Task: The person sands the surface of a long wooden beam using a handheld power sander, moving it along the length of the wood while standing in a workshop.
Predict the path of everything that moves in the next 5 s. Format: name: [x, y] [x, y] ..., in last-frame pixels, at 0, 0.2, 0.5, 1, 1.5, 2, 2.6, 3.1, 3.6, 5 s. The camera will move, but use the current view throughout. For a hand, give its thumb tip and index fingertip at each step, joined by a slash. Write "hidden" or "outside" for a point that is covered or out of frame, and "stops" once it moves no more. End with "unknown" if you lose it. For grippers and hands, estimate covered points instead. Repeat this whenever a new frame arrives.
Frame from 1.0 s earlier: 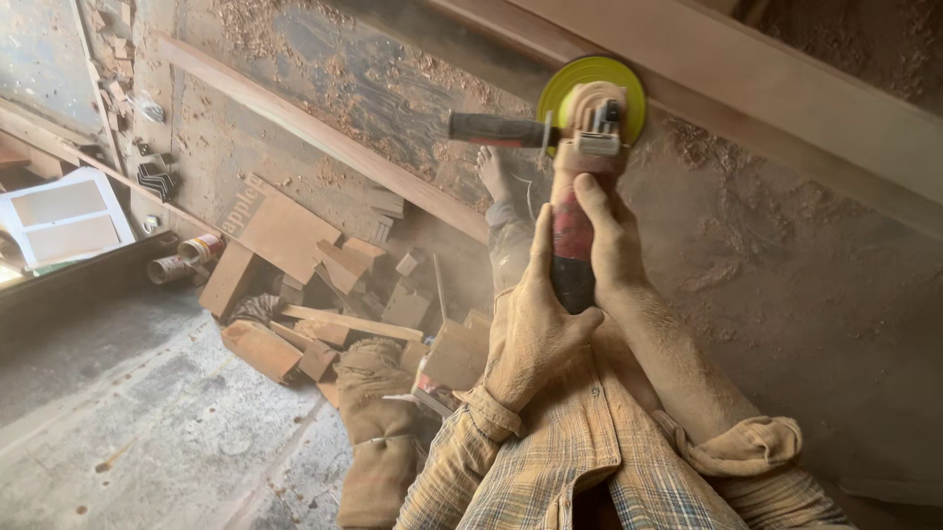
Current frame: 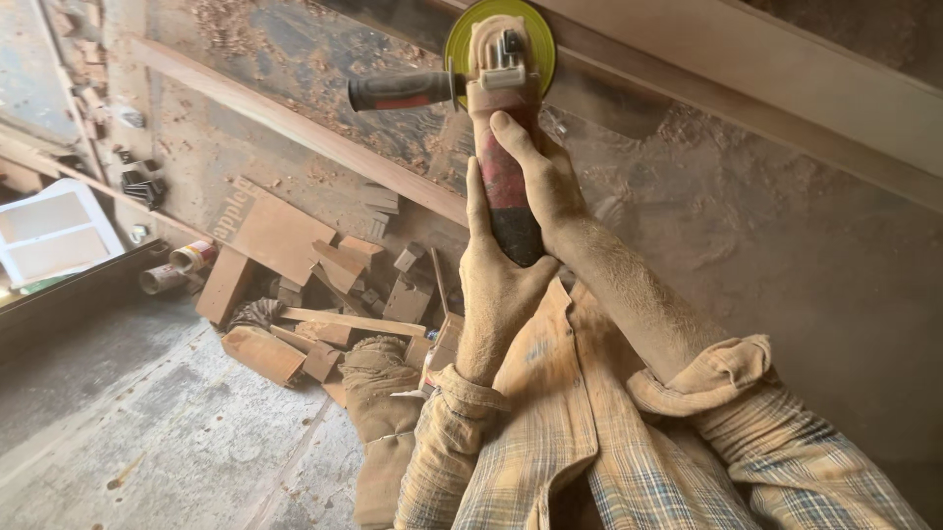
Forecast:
red and black power sander with yellow disc: [502, 118] [570, 150] [703, 203] [780, 235] [553, 142] [524, 138] [846, 266] outside outside [657, 229]
left hand: [551, 249]/[462, 167] [596, 278]/[521, 187] [707, 340]/[658, 225] [762, 365]/[741, 261] [596, 273]/[510, 195] [567, 271]/[484, 192] [836, 404]/[806, 295] outside outside [707, 352]/[619, 272]
right hand: [505, 125]/[499, 125] [572, 162]/[551, 150] [712, 202]/[668, 200] [795, 237]/[744, 225] [555, 152]/[533, 137] [520, 148]/[498, 139] [854, 266]/[792, 241] outside outside/[935, 288] [658, 233]/[617, 211]

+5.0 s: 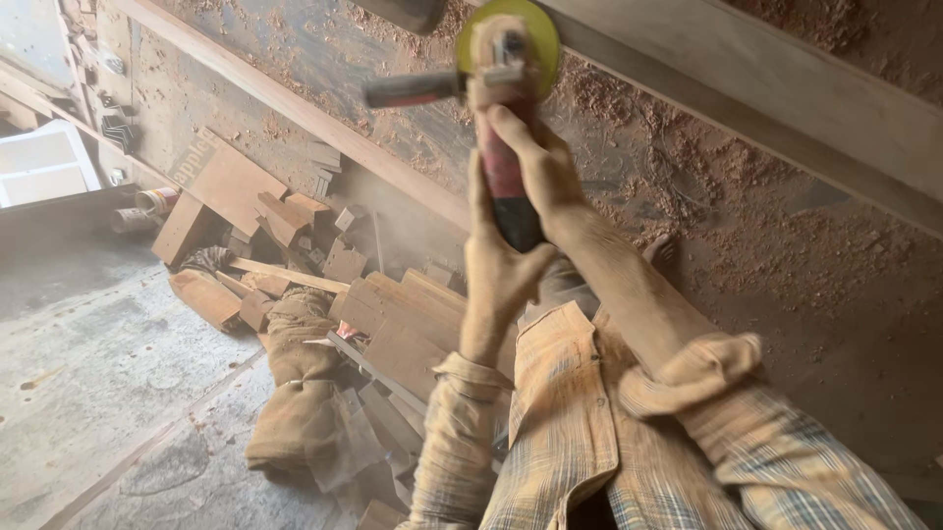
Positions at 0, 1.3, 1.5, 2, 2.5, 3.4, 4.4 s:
red and black power sander with yellow disc: [505, 115] [915, 290] [815, 227] [564, 71] [654, 133] [916, 256] [940, 224]
left hand: [550, 240]/[466, 153] [843, 415]/[859, 303] [783, 356]/[762, 250] [603, 207]/[522, 125] [682, 262]/[613, 158] [844, 384]/[864, 262] [870, 364]/[885, 230]
right hand: [499, 113]/[491, 116] [942, 302]/[863, 276] [827, 239]/[783, 218] [571, 71]/[544, 98] [667, 122]/[640, 113] outside/[873, 253] outside/[898, 214]

